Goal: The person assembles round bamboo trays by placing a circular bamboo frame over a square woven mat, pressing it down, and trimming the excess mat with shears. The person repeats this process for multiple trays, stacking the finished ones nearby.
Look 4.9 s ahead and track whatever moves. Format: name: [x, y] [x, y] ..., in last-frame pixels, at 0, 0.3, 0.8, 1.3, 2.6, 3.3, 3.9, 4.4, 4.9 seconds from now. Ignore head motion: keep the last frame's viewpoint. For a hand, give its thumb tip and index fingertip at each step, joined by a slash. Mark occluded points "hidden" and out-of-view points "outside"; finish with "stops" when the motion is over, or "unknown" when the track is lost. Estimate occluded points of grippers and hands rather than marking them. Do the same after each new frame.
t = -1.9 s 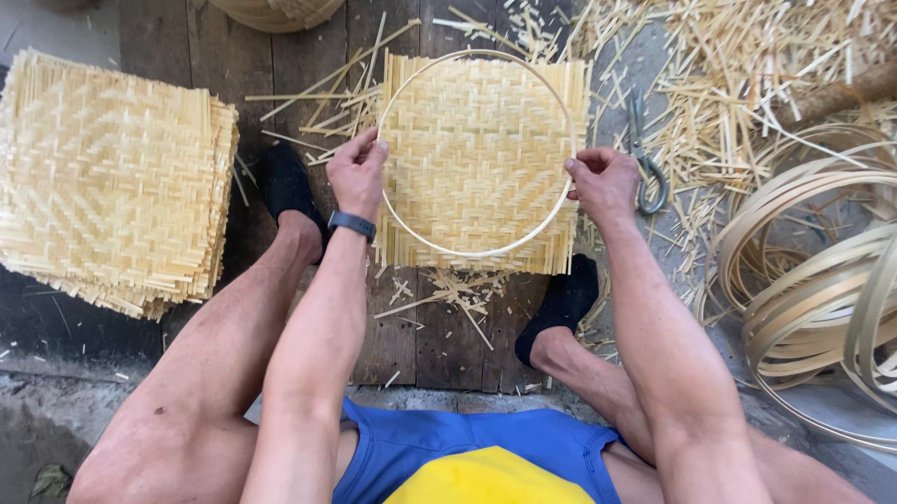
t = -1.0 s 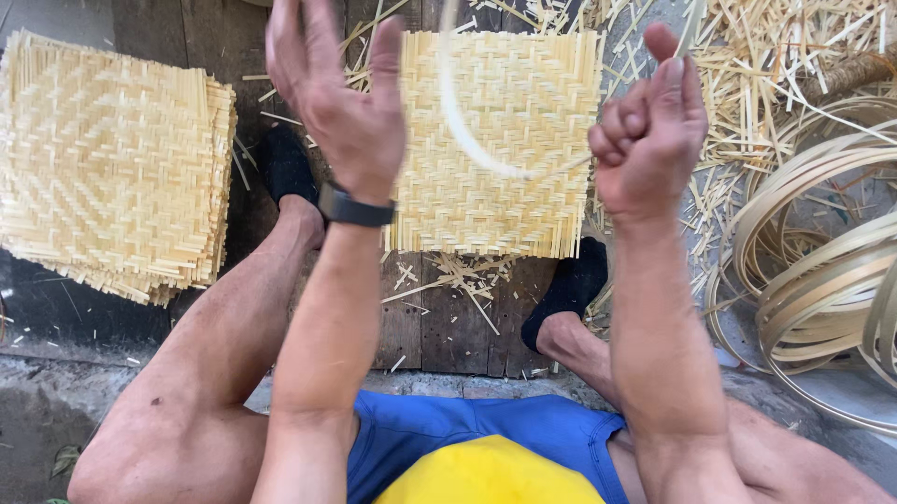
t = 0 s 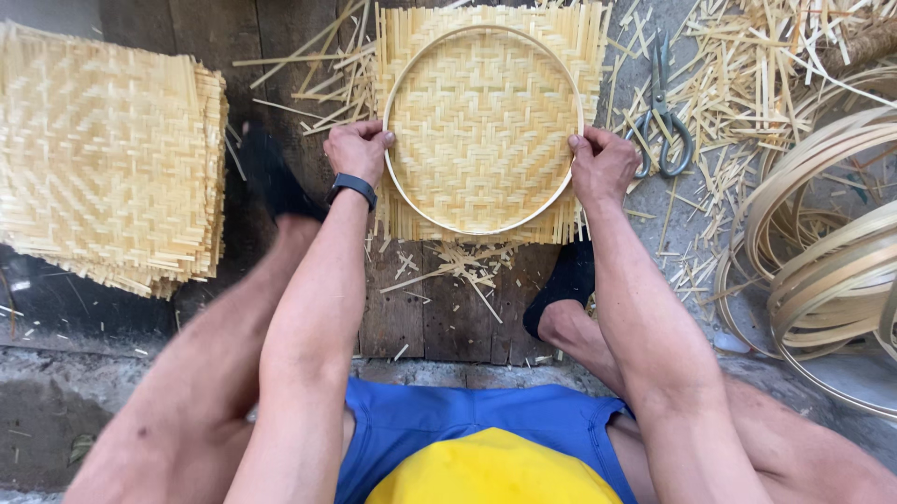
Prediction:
thin bamboo hoop: [484, 129] [483, 137] [477, 141] [492, 137] [479, 156] [482, 167] [474, 141] [467, 156] [493, 159]
woven bamboo mat: [486, 126] [486, 126] [486, 126] [488, 106] [481, 141] [482, 162] [475, 139] [467, 153] [493, 156]
left hand: [388, 140]/[379, 126] [389, 145]/[378, 135] [387, 145]/[378, 136] [485, 28]/[487, 20] [473, 38]/[464, 57] [394, 83]/[397, 134] [342, 123]/[344, 138] [349, 121]/[369, 135] [404, 126]/[396, 125]
right hand: [575, 143]/[580, 134] [575, 145]/[583, 136] [570, 147]/[577, 142] [440, 228]/[451, 169] [555, 61]/[544, 96] [440, 49]/[459, 63] [661, 194]/[673, 199] [581, 124]/[545, 131] [590, 142]/[588, 139]

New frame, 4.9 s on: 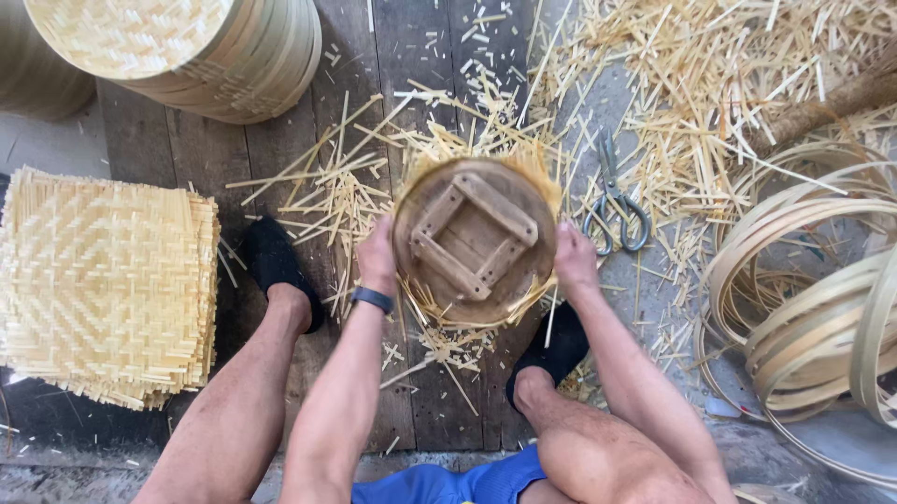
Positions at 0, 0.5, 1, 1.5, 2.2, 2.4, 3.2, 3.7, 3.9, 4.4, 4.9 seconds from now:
thin bamboo hoop: [474, 241] [476, 260] [467, 264] [456, 255] [453, 257] stops
woven bamboo mat: [474, 238] [479, 258] [469, 261] [459, 255] [454, 257] stops
round wooden mold with square base: [474, 235] [474, 259] [467, 263] [456, 255] [452, 256] stops
large metal shears: [612, 196] [612, 196] [601, 204] [569, 253] [543, 228] [556, 237] [542, 232] [544, 226] [523, 209] [557, 221] [539, 235]
left hand: [389, 219]/[386, 216] [446, 270]/[403, 229] [510, 246]/[447, 221] [502, 270]/[481, 217] [489, 286]/[487, 227] [484, 295]/[494, 238] [506, 277]/[458, 234] [505, 284]/[462, 237] [503, 286]/[463, 239] [494, 305]/[473, 247] [479, 310]/[467, 258]
right hand: [562, 220]/[564, 214] [491, 250]/[500, 201] [595, 250]/[622, 232] [571, 273]/[593, 256] [555, 236]/[572, 229] [559, 246]/[580, 237] [557, 251]/[572, 233] [556, 240]/[575, 228] [534, 228]/[559, 214] [561, 248]/[592, 219] [556, 255]/[575, 233]

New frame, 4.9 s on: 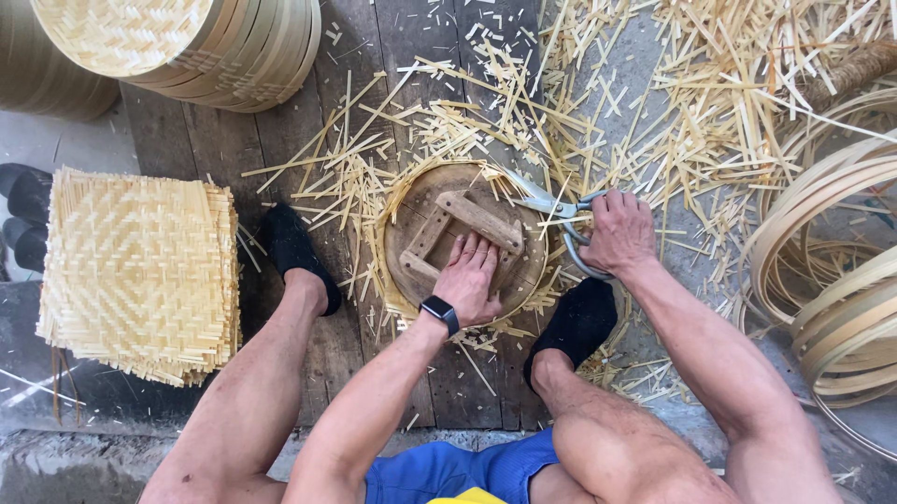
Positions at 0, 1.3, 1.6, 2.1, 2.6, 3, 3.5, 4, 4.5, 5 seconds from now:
large metal shears: [563, 211] [580, 206] [576, 203] [583, 205] [560, 201] [570, 197] [550, 194] [552, 195] [552, 192] [662, 170]
left hand: [499, 292]/[487, 239] [526, 264]/[475, 206] [518, 281]/[490, 211] [513, 238]/[448, 220] [527, 258]/[472, 211] [521, 285]/[486, 221] [501, 302]/[494, 232] [472, 312]/[497, 248] [453, 310]/[497, 261] [487, 181]/[482, 165]
right hand: [583, 232]/[604, 208] [579, 224]/[610, 206] [590, 213]/[611, 204] [597, 213]/[621, 204] [569, 217]/[603, 200] [592, 217]/[610, 199] [570, 203]/[593, 187] [570, 210]/[596, 195] [577, 202]/[585, 191] [609, 212]/[623, 211]

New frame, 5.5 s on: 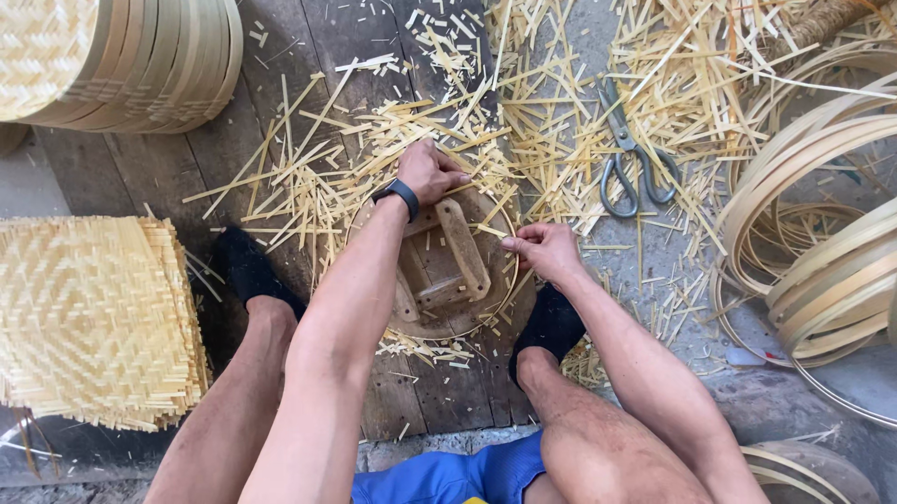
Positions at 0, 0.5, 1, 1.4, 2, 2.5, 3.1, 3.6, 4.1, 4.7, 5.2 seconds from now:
thin bamboo hoop: [435, 255] [438, 254] [449, 228] [450, 218] [428, 209] [330, 181] [418, 222] [444, 161] [14, 19] [22, 33] [66, 45]
woven bamboo mat: hidden hidden hidden hidden [423, 207] [330, 181] [418, 222] [444, 161] [14, 19] [22, 33] [66, 45]
round wooden mold with square base: [436, 255] [436, 255] [443, 233] [445, 224] [445, 242] [508, 274] [443, 271] [385, 269] stops
left hand: [467, 179]/[456, 170] [361, 217]/[358, 217] [369, 263]/[360, 266] [410, 298]/[411, 301] [397, 303]/[371, 280] [177, 221]/[233, 233] [418, 207]/[395, 186] [409, 284]/[430, 259] [57, 109]/[54, 67] [80, 118]/outside [160, 313]/[165, 313]
right hand: [505, 241]/[514, 241] [506, 270]/[512, 260] [523, 241]/[532, 227] [526, 244]/[532, 241] [461, 240]/[436, 213] [592, 252]/[541, 222] [538, 272]/[535, 273] [530, 273]/[533, 275] [531, 270]/[532, 269] stops

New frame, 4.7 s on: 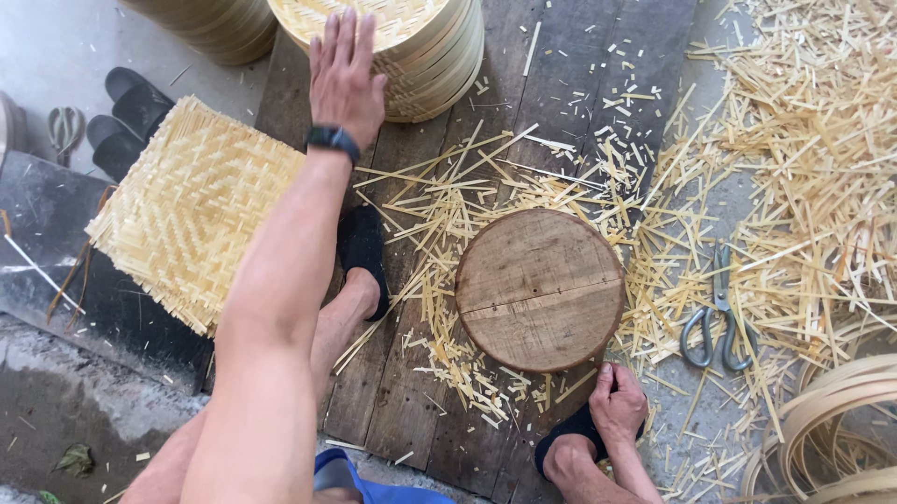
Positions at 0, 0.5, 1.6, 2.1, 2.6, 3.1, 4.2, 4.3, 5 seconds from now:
thin bamboo hoop: [364, 8] [390, 33] stops
woven bamboo mat: [364, 8] [390, 33] stops
woven bamboo mat: [199, 210] [209, 201] [337, 213] [568, 282] [563, 280] [601, 283] [562, 269] [583, 283] [583, 283]
thin bamboo hoop: hidden hidden hidden hidden hidden hidden outside outside [657, 313]
left hand: [373, 74]/[364, 16] [284, 232]/[284, 235] [340, 285]/[333, 282] [495, 292]/[478, 267] [482, 268]/[468, 262] [526, 317]/[520, 319] [482, 256]/[449, 214] [497, 241]/[460, 195] [535, 211]/[537, 242]
right hand: [606, 366]/[606, 366] [608, 363]/[607, 363] [616, 349]/[619, 345] [630, 332]/[636, 325] [554, 330]/[578, 292] [547, 326]/[558, 288] outside outside [855, 276]/[824, 330]

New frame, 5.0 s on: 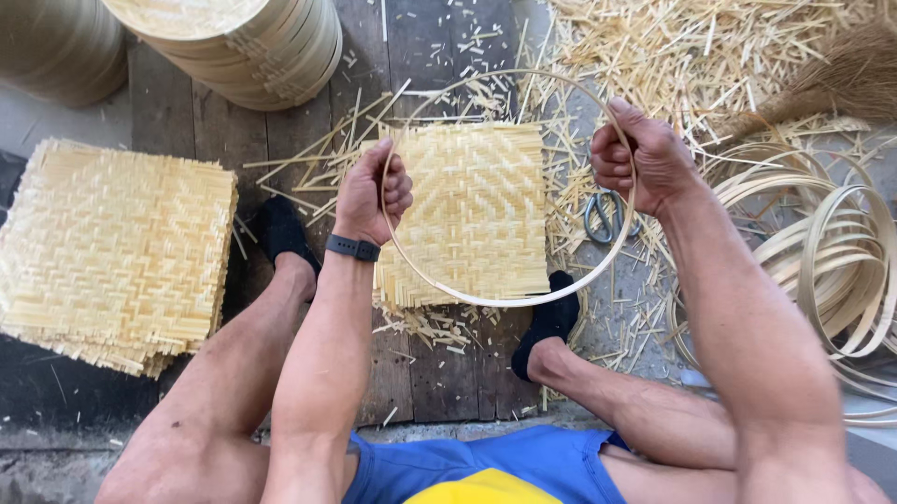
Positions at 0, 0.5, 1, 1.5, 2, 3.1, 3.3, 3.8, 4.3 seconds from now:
woven bamboo mat: [460, 213] [460, 213] [460, 213] [460, 213] [460, 213] [460, 213] [460, 213] [460, 213] [462, 175]
thin bamboo hoop: [509, 186] [494, 244] [478, 212] [458, 148] [446, 144] [455, 200] [455, 200] [456, 204] [461, 191]
left hand: [382, 140]/[395, 166] [422, 152]/[418, 180] [382, 125]/[395, 160] [336, 171]/[355, 195] [323, 161]/[339, 181] [378, 213]/[371, 197] [379, 215]/[369, 199] [383, 219]/[376, 208] [446, 125]/[449, 117]
right hand: [617, 96]/[616, 146] [570, 149]/[579, 191] [587, 146]/[574, 188] [586, 163]/[552, 193] [572, 188]/[546, 237] [530, 194]/[535, 186] [529, 190]/[535, 183] [531, 199]/[537, 193] [440, 272]/[428, 213]

